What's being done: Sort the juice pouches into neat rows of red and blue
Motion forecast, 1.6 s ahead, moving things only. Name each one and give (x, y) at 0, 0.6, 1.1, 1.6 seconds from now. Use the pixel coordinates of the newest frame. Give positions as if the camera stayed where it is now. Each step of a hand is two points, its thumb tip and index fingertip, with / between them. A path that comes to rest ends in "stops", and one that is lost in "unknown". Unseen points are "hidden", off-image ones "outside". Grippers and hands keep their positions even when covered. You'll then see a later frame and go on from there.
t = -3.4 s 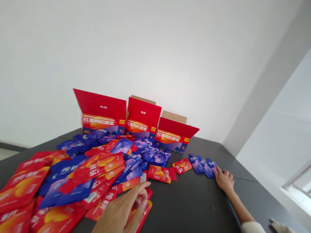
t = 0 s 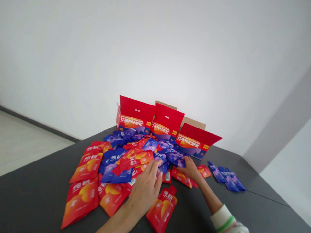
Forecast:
blue juice pouch: (184, 164) (186, 173) (163, 184) (185, 201)
left hand: (161, 172)/(163, 162) (173, 181)/(178, 183) (167, 176)/(165, 173) (174, 183)/(176, 189)

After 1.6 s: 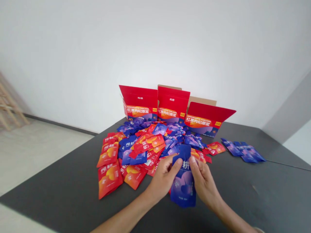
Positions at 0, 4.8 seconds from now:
blue juice pouch: (184, 177) (272, 156)
right hand: (190, 159)/(186, 172) (229, 147)/(233, 141)

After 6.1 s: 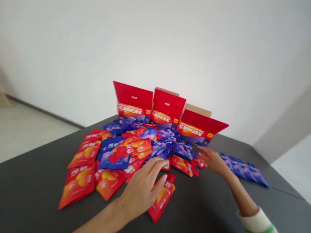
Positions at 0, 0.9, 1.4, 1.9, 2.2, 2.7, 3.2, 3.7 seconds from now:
blue juice pouch: hidden (171, 145) (181, 143) (157, 180) (154, 183) (152, 195) (163, 192) (164, 185)
left hand: (164, 177)/(169, 166) (157, 173)/(162, 161) (160, 172)/(162, 155) (159, 170)/(165, 164) (157, 164)/(150, 180) (156, 163)/(147, 184) (166, 177)/(165, 181) (165, 176)/(166, 181)
right hand: (200, 154)/(198, 148) (168, 144)/(168, 145) (187, 130)/(187, 136) (169, 154)/(167, 158) (164, 163)/(165, 169) (165, 165)/(163, 180) (168, 163)/(168, 177) (172, 161)/(168, 170)

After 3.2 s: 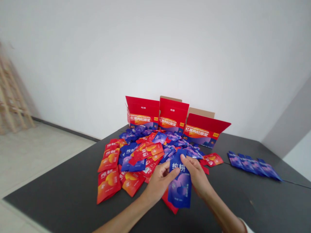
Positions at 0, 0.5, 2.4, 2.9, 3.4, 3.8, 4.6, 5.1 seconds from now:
blue juice pouch: (180, 181) (179, 176) hidden hidden (278, 173) stops
blue juice pouch: hidden hidden hidden hidden hidden (175, 157) (177, 157) (187, 169)

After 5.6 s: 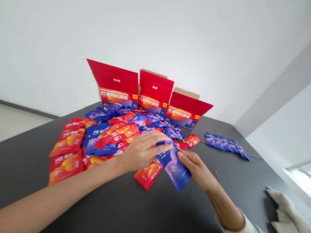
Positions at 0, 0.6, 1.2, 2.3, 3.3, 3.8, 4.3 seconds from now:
blue juice pouch: (173, 164) (172, 160) (168, 175) (183, 163) (185, 152) (246, 145) hidden
left hand: (160, 149)/(169, 147) (174, 146)/(166, 162) (177, 152)/(163, 165) (177, 157)/(175, 169) (171, 152)/(163, 168) (170, 151)/(172, 147) (148, 161)/(151, 154)
right hand: (177, 154)/(176, 168) (178, 154)/(179, 170) (179, 159)/(174, 172) (191, 156)/(185, 173) (189, 160)/(184, 172) (250, 143)/(251, 150) unknown

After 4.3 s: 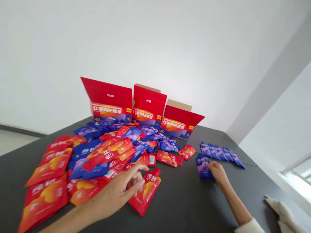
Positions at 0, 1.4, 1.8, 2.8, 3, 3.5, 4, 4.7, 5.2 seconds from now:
blue juice pouch: hidden (204, 155) (204, 154) (197, 158) stops
blue juice pouch: (168, 146) (168, 146) (168, 146) (165, 147) (163, 146) (131, 186) (126, 206) (129, 198) (127, 210)
left hand: (144, 180)/(147, 172) (141, 177)/(146, 170) (141, 177)/(145, 170) (137, 174)/(141, 169) (140, 170)/(144, 168) (143, 174)/(148, 175) (143, 180)/(144, 188) (141, 186)/(142, 200) (142, 187)/(134, 202)

